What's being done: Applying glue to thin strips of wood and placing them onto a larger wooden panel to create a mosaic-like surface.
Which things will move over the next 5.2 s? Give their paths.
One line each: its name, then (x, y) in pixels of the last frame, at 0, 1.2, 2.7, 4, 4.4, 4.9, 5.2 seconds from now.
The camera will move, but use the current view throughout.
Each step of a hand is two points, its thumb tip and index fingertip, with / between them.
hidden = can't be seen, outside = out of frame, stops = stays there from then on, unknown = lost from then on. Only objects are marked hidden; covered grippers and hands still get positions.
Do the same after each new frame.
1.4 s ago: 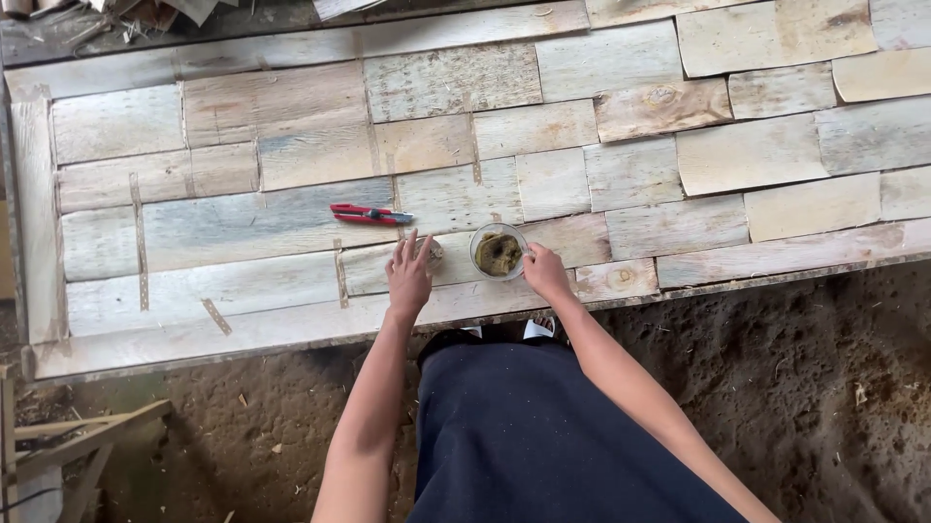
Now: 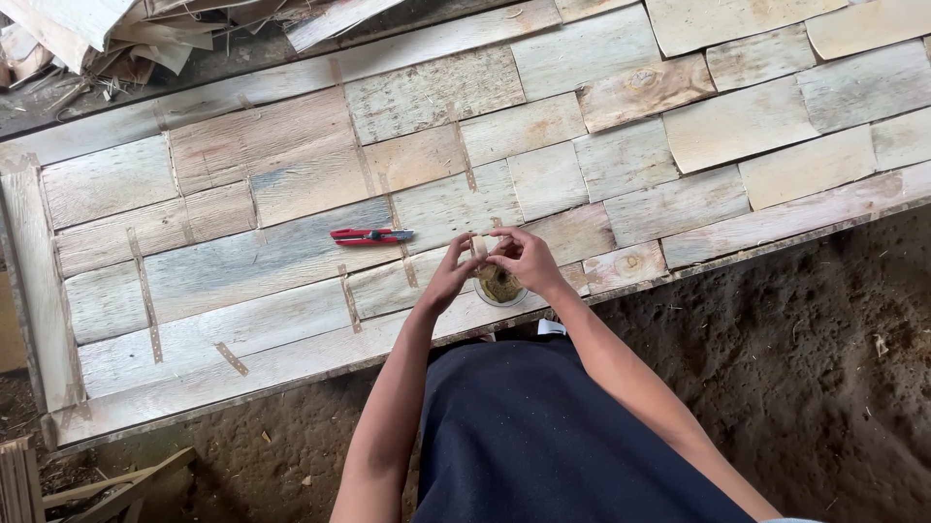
left hand: (484, 255)/(477, 233) (495, 269)/(491, 250) stops
right hand: (485, 260)/(487, 234) (496, 247)/(508, 221) (487, 259)/(491, 219) (485, 263)/(490, 222) (482, 263)/(491, 227) stops

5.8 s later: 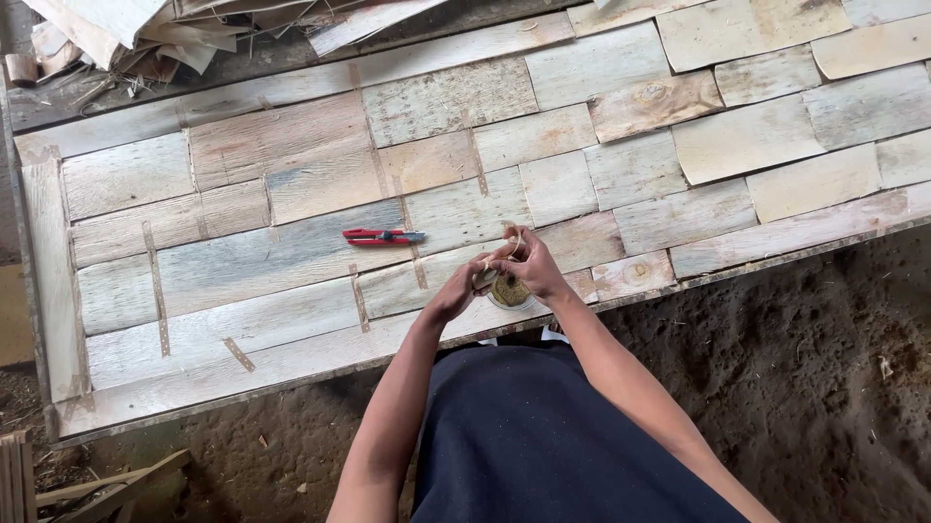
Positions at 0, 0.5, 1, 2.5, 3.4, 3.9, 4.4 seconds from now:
small roll of brown tape: (482, 278) (470, 281) (411, 280) (403, 284) stops
thin tan tape strip: (512, 237) (514, 246) (514, 253) (494, 271) (495, 279) stops
left hand: (485, 268)/(505, 260) (465, 268)/(483, 269) (426, 292)/(410, 264) (473, 265)/(471, 256) (510, 319)/(509, 277) (513, 319)/(512, 277) (524, 326)/(515, 275)
right hand: (489, 264)/(506, 235) (487, 261)/(498, 247) (502, 264)/(506, 255) (516, 282)/(517, 276) (526, 281)/(522, 280) (523, 286)/(519, 293) (519, 287)/(516, 291)

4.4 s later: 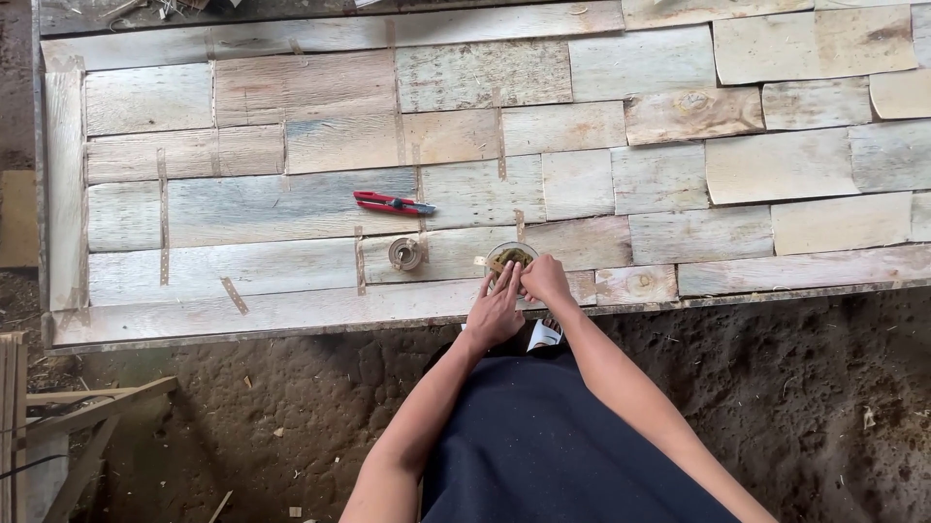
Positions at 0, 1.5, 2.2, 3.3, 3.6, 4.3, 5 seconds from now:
glass bowl with brown sponge: (511, 266) (511, 266) (511, 266) (511, 266) (511, 266) (513, 270) (467, 248)
thin tan tape strip: (498, 267) (501, 268) (501, 270) (524, 282) (531, 286) (601, 263) (614, 270)
left hand: (518, 317)/(518, 266) (507, 308)/(515, 258) (511, 309)/(515, 258) (506, 308)/(511, 259) (508, 308)/(511, 259) (511, 297)/(518, 296) (480, 267)/(482, 266)
right hand: (520, 278)/(517, 282) (534, 277)/(529, 280) (528, 279)/(524, 284) (534, 288)/(535, 290) (548, 293)/(548, 295) (622, 272)/(615, 270) (630, 253)/(622, 272)

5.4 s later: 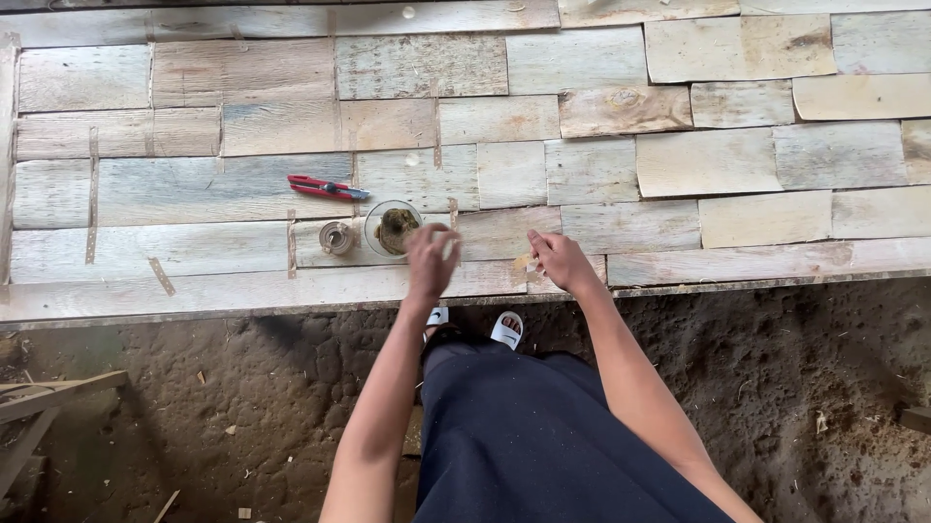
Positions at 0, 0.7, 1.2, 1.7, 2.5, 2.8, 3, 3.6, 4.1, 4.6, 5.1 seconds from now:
left hand: (457, 244)/(457, 237) (517, 266)/(523, 257) (526, 260)/(519, 244) (529, 248)/(516, 236) (522, 263)/(517, 242) (522, 264)/(524, 243) (525, 268)/(526, 244) (525, 288)/(515, 268) (522, 285)/(512, 278) (523, 282)/(516, 277) (526, 277)/(518, 273)
right hand: (529, 231)/(533, 261) (520, 238)/(531, 268) (542, 238)/(544, 239) (539, 255)/(539, 248) (541, 246)/(538, 243) (543, 246)/(541, 243) (545, 242)/(543, 240) (538, 237)/(537, 235) (528, 239)/(529, 238) stops

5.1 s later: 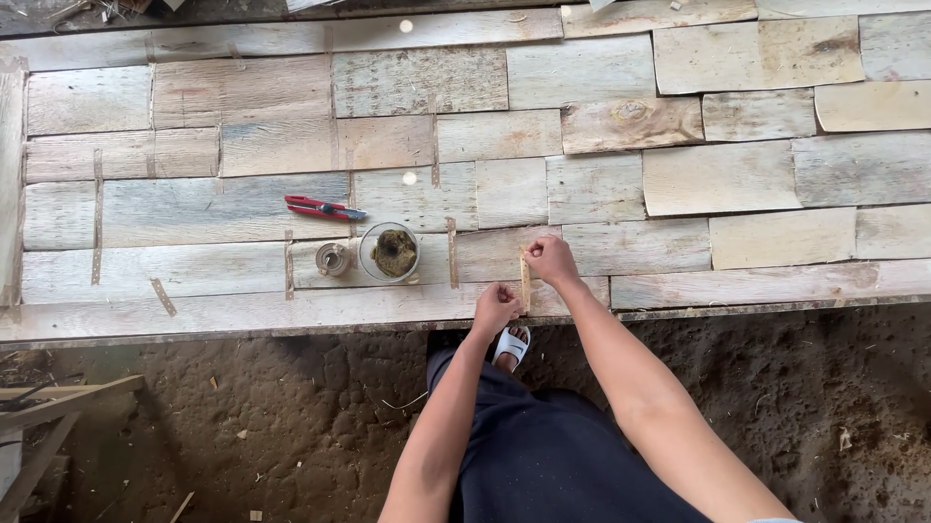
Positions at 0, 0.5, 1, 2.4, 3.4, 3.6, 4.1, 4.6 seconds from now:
left hand: (520, 300)/(512, 295) (520, 298)/(513, 296) (520, 299)/(513, 297) (518, 298)/(513, 296) (508, 290)/(507, 288) (505, 291)/(515, 274) (509, 280)/(523, 251) (503, 292)/(522, 265)
right hand: (524, 256)/(525, 256) (524, 255)/(526, 253) (523, 255)/(527, 250) (528, 311)/(527, 309) stops

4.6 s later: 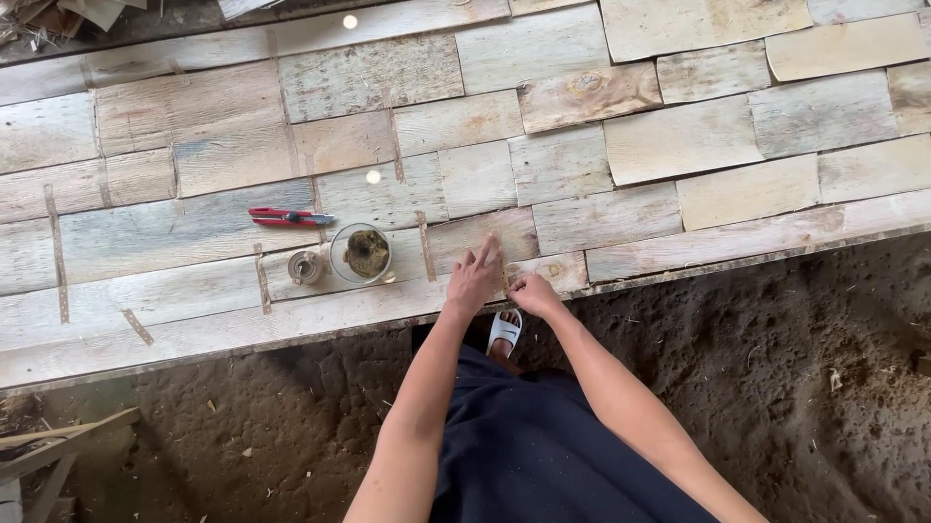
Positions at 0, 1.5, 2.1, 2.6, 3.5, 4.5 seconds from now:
left hand: (484, 282)/(500, 253) (480, 299)/(504, 271) (481, 299)/(505, 271) (480, 302)/(504, 276) (487, 315)/(507, 291) (495, 318)/(507, 296)
right hand: (507, 295)/(505, 294) (512, 292)/(508, 297) (511, 293)/(513, 301) (513, 293)/(513, 304) (510, 294)/(509, 297) (515, 297)/(493, 272)

